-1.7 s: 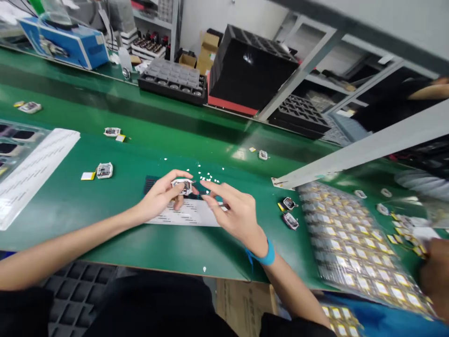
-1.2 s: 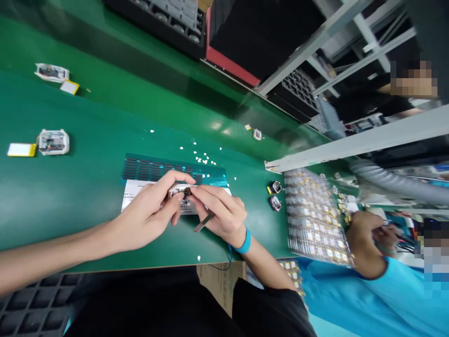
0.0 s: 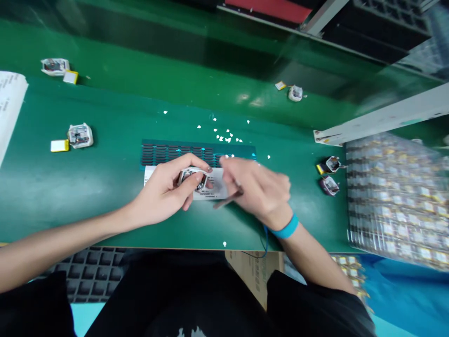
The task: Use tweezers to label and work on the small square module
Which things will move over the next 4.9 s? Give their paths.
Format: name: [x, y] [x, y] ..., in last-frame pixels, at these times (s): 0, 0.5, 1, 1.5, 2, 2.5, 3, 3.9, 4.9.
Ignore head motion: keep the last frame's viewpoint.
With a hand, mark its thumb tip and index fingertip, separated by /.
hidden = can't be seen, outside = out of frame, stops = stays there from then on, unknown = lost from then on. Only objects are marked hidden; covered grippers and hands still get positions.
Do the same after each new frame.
white square module with battery: [193, 179] [197, 177] [197, 181] [195, 187] [201, 186] [196, 182] [197, 183] [199, 186] [212, 190]
metal tweezers: [232, 197] [229, 200] [230, 204] [214, 213] [236, 184] [267, 149] [242, 163] [259, 149] [251, 161]
small white label: hidden hidden hidden hidden hidden hidden [220, 188] [224, 172] [212, 186]
left hand: [205, 177]/[207, 175] [204, 181]/[211, 170] [205, 185]/[203, 174] [199, 185]/[197, 185] [205, 189]/[203, 181] [202, 181]/[199, 180] [203, 181]/[199, 180] [204, 183]/[206, 180] [216, 200]/[217, 183]
right hand: [235, 166]/[222, 160] [229, 177]/[212, 166] [226, 185]/[212, 175] [213, 191]/[200, 174] [207, 182]/[209, 182] [250, 141]/[240, 155] [223, 160]/[226, 177] [256, 137]/[239, 158] [241, 153]/[229, 174]

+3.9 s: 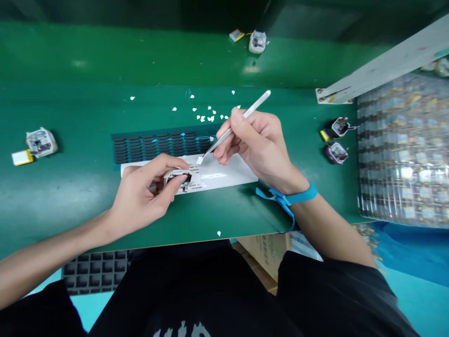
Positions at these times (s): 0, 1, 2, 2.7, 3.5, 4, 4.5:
white square module with battery: [178, 179] [191, 182] [188, 171] [195, 171] [112, 100] [162, 143] [163, 152]
metal tweezers: [236, 124] [225, 142] [245, 114] [250, 118] [271, 132] [225, 209] [212, 214]
small white label: [200, 160] [186, 178] hidden hidden hidden hidden hidden
thin black adhesive strip: hidden hidden hidden [215, 141] [210, 94] [180, 161] hidden
left hand: [183, 175]/[186, 171] [196, 192]/[195, 173] [183, 170]/[193, 169] [192, 167]/[202, 162] [154, 134]/[155, 144] [172, 142]/[165, 146] [176, 150]/[161, 160]
right hand: [228, 111]/[217, 139] [209, 134]/[206, 161] [228, 112]/[222, 131] [222, 128]/[220, 141] [232, 130]/[221, 122] [198, 194]/[188, 194] [192, 199]/[182, 189]

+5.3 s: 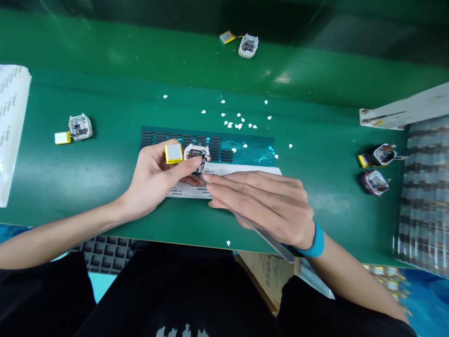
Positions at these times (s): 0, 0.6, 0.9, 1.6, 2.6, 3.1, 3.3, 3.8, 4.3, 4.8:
metal tweezers: [247, 219] [245, 225] [239, 230] [239, 232] [249, 220] [246, 223] [235, 235] [263, 207] [246, 232] [234, 247]
left hand: [210, 161]/[182, 169] [215, 163]/[181, 172] [209, 165]/[177, 174] [208, 164]/[175, 176] [208, 151]/[198, 147] [204, 163]/[181, 166] [202, 161]/[179, 164] [204, 163]/[180, 166] [210, 166]/[183, 168] [204, 165]/[179, 169]
right hand: [216, 201]/[206, 196] [213, 204]/[206, 196] [209, 209]/[202, 204] [210, 207]/[203, 201] [215, 198]/[204, 195] [215, 199]/[205, 194] [215, 203]/[208, 198] [214, 193]/[205, 191] [213, 204]/[204, 197] [211, 207]/[204, 202]

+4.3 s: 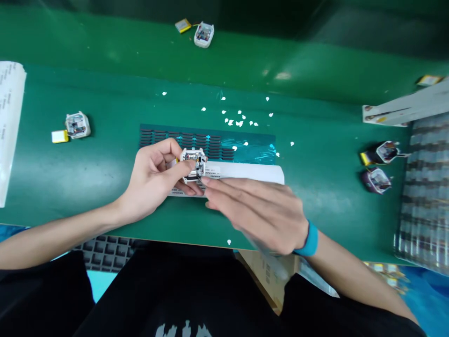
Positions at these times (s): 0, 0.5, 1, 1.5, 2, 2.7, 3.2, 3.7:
metal tweezers: [247, 231] [235, 247] [245, 246] [244, 247] [236, 250] [236, 245] [248, 236] [270, 234]
left hand: [211, 164]/[183, 167] [204, 163]/[178, 167] [205, 165]/[183, 170] [208, 167]/[183, 172] [210, 168]/[183, 170] [207, 164]/[204, 147] [208, 164]/[202, 146] [206, 163]/[202, 141]
right hand: [213, 203]/[205, 196] [211, 206]/[204, 201] [215, 208]/[207, 204] [216, 209]/[206, 206] [211, 211]/[204, 205] [210, 206]/[203, 200] [219, 206]/[203, 210] [226, 199]/[212, 195]

